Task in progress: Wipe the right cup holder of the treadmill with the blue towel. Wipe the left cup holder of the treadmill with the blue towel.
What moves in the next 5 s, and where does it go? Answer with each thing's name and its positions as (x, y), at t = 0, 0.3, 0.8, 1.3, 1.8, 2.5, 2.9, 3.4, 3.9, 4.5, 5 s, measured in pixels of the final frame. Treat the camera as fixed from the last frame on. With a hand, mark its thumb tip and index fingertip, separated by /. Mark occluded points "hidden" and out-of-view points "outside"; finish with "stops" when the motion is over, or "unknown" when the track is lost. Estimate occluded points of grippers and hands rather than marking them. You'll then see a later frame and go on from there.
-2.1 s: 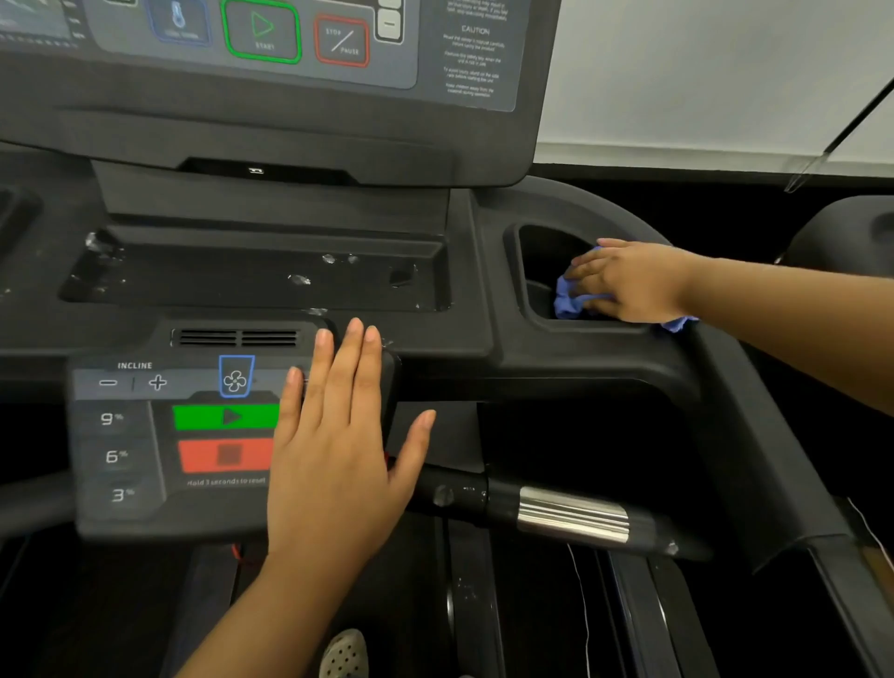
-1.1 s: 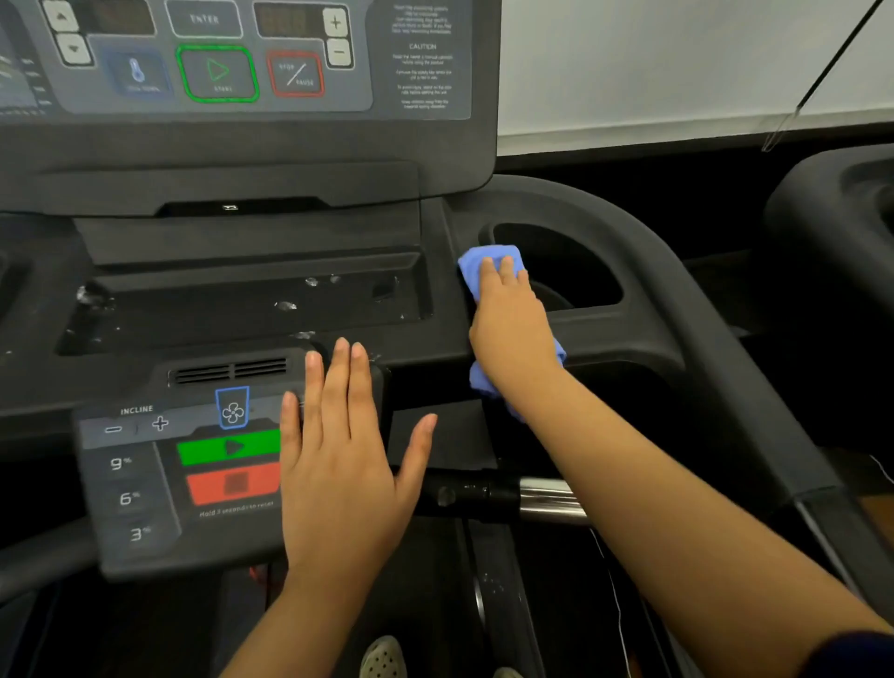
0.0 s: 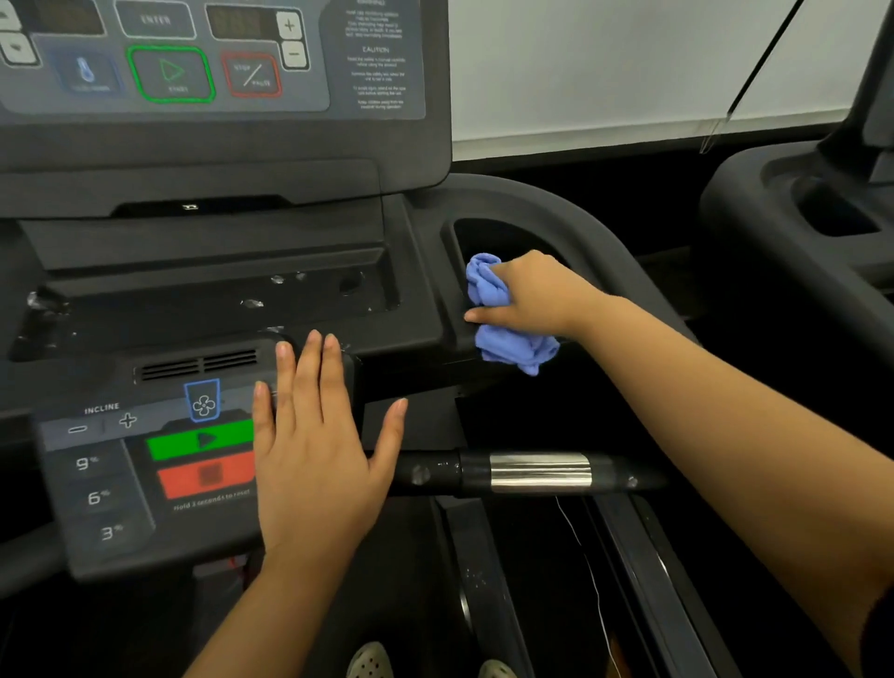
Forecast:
blue towel: (503, 319) (508, 344) (519, 309) (516, 321) (469, 289) (531, 327) (544, 282) (543, 293) (541, 303) (492, 336) (460, 266)
left hand: (393, 401)/(320, 344) (393, 403)/(317, 344) (579, 345)/(508, 292) (506, 276)/(457, 238) (488, 260)/(457, 197) (525, 289)/(500, 281) (537, 273)/(519, 254) unknown
right hand: (463, 306)/(507, 300) (494, 376)/(494, 324) (567, 306)/(558, 249) (606, 306)/(622, 260) (607, 307)/(618, 263) (608, 308)/(620, 264) (608, 307)/(619, 264) (610, 302)/(615, 262) (603, 304)/(606, 267) (608, 308)/(613, 269) (595, 310)/(601, 274)

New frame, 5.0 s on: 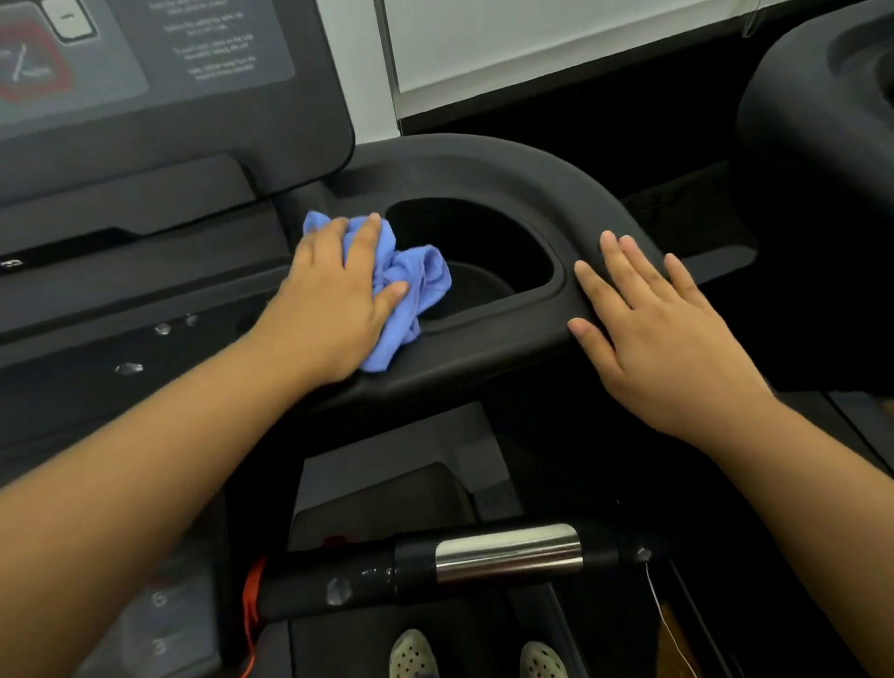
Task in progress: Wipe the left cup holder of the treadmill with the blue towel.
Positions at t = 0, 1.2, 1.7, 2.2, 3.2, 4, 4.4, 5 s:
blue towel: (394, 277) (388, 325) (398, 276) (390, 286) (433, 400) (419, 347) (382, 410) (312, 467)
left hand: (401, 283)/(362, 221) (397, 315)/(424, 281) (398, 256)/(438, 257) (424, 267)/(402, 274) (445, 373)/(389, 350) (396, 295)/(371, 277) (364, 406)/(368, 367) (330, 457)/(306, 340)
right hand: (577, 318)/(587, 258) (569, 318)/(570, 257) (571, 315)/(570, 252) (570, 317)/(569, 254) (569, 326)/(573, 264) (573, 326)/(576, 264) (570, 333)/(574, 269) (301, 505)/(244, 376)

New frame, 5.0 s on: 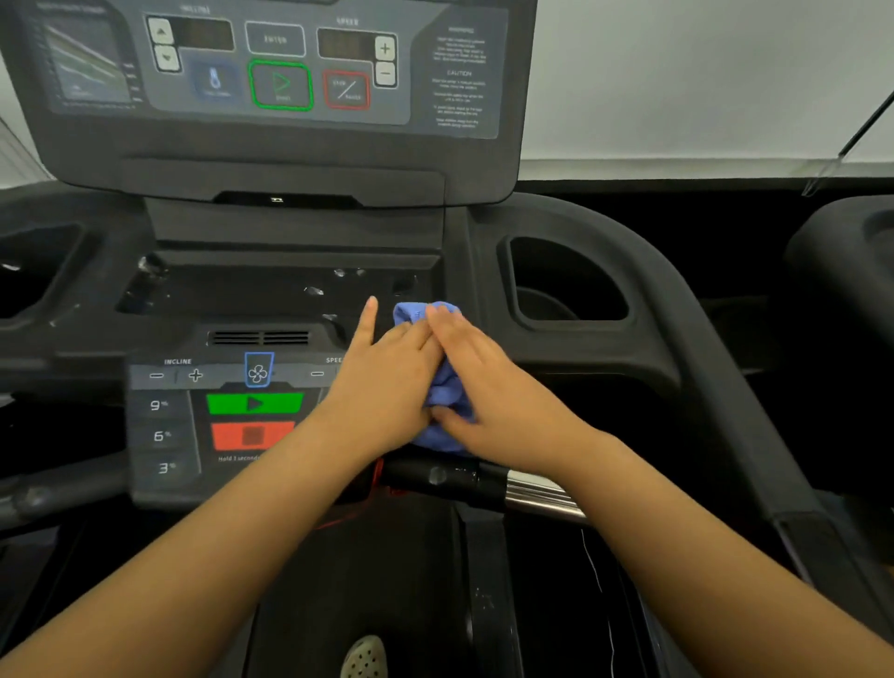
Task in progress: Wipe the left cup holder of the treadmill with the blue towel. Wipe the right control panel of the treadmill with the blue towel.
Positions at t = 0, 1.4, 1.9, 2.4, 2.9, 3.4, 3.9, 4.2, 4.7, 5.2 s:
blue towel: (444, 383) (441, 532) (402, 453) (379, 487) (424, 477) (601, 508) (600, 513) (479, 479) (491, 509) (555, 498)
left hand: (450, 385)/(461, 300) (420, 546)/(427, 446) (371, 484)/(368, 439) (387, 398)/(371, 336) (382, 394)/(368, 331) (380, 397)/(366, 335) (382, 400)/(369, 337) (378, 401)/(364, 339) stops
right hand: (436, 403)/(431, 306) (469, 539)/(434, 481) (385, 473)/(426, 397) (343, 495)/(393, 413) (431, 475)/(437, 438) (600, 528)/(607, 502) (577, 538)/(588, 480) (367, 453)/(378, 429) (435, 518)/(436, 511) (544, 516)/(552, 474)

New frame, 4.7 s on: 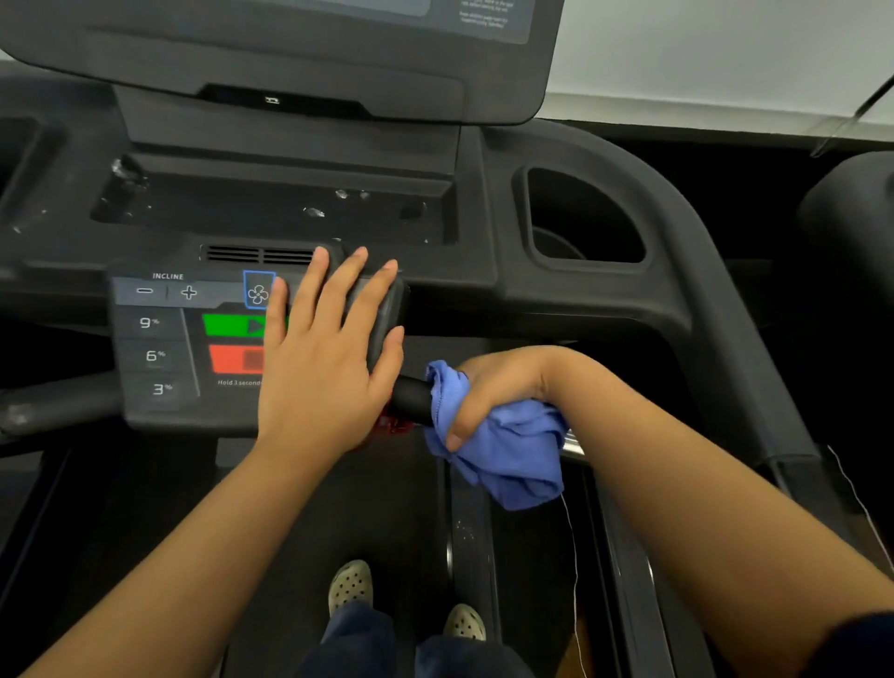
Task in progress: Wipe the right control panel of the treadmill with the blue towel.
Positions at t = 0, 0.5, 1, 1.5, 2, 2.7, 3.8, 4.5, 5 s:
blue towel: (500, 442) (559, 435) (638, 472) (617, 445) (577, 452) (535, 441) (436, 290) (378, 235) (334, 230)
left hand: (391, 325)/(378, 261) (393, 325)/(375, 259) (392, 326)/(375, 260) (391, 326)/(374, 261) (395, 328)/(376, 261) (394, 322)/(380, 265) (415, 292)/(437, 276) (410, 320)/(451, 294) (354, 236)/(385, 252)
right hand: (445, 448)/(445, 441) (547, 451)/(559, 412) (640, 485)/(609, 437) (585, 454)/(631, 407) (602, 402)/(584, 397) (449, 351)/(442, 388) (545, 247)/(469, 217) (437, 319)/(425, 290) (427, 366)/(432, 397)

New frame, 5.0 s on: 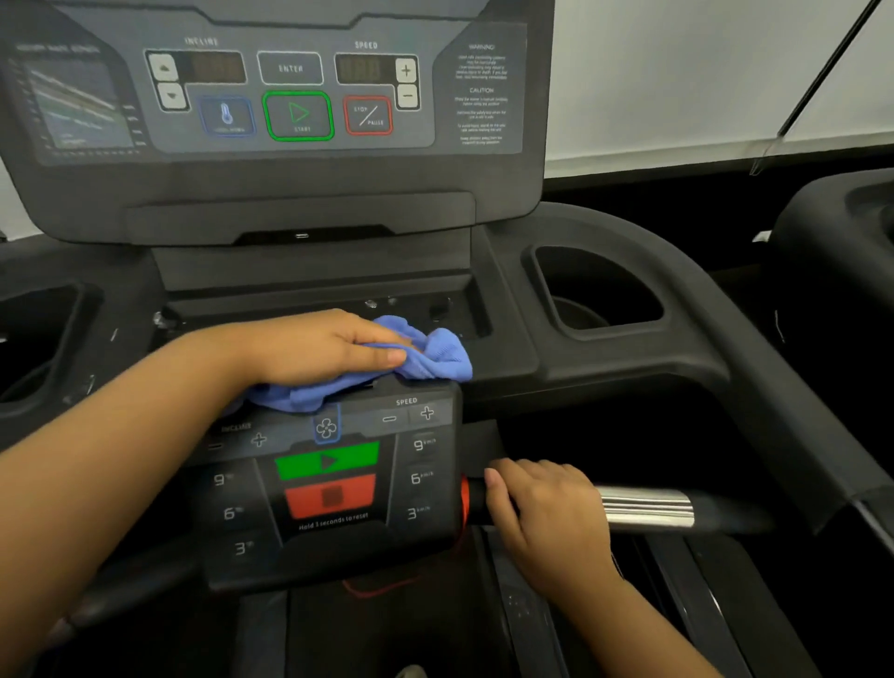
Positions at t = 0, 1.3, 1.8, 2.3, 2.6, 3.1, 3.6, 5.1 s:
blue towel: (391, 356) (458, 378) (462, 362) (401, 367) (348, 353) (263, 359) (190, 315) (460, 321)
left hand: (417, 363)/(436, 364) (489, 396)/(490, 420) (494, 411)/(512, 419) (396, 372)/(431, 353) (334, 364)/(358, 347) (285, 357)/(298, 355) (140, 249)/(183, 266) (492, 347)/(526, 336)
right hand: (493, 467)/(501, 496) (485, 473)/(485, 480) (491, 476)/(495, 493) (488, 481)/(483, 476) (490, 480)/(485, 475) (491, 473)/(485, 480) (482, 472)/(479, 490) (480, 475)/(467, 480)

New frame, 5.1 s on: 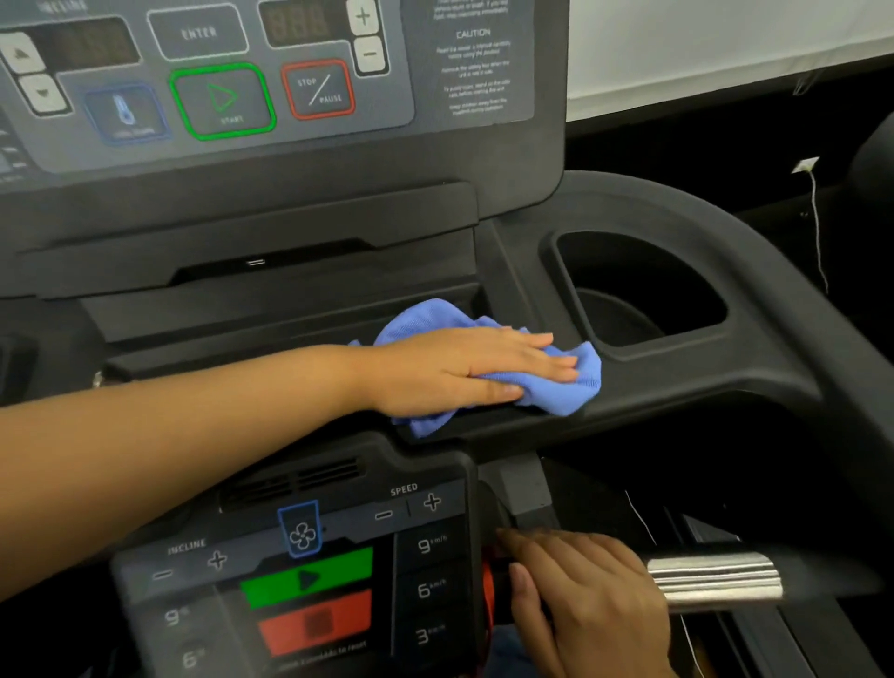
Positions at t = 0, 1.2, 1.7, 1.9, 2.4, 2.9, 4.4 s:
blue towel: (468, 350) (124, 428) (392, 333) (436, 322) (427, 371) (146, 448) (464, 297)
left hand: (511, 383)/(554, 362) (215, 422)/(261, 368) (455, 345)/(476, 299) (494, 317)/(520, 283) (452, 384)/(484, 341) (223, 458)/(277, 399) (525, 248)/(549, 228)
right hand: (508, 562)/(492, 549) (526, 352)/(518, 298) (551, 347)/(538, 294) (552, 342)/(535, 289) (562, 340)/(544, 292) (555, 343)/(542, 296) (549, 348)/(539, 294)

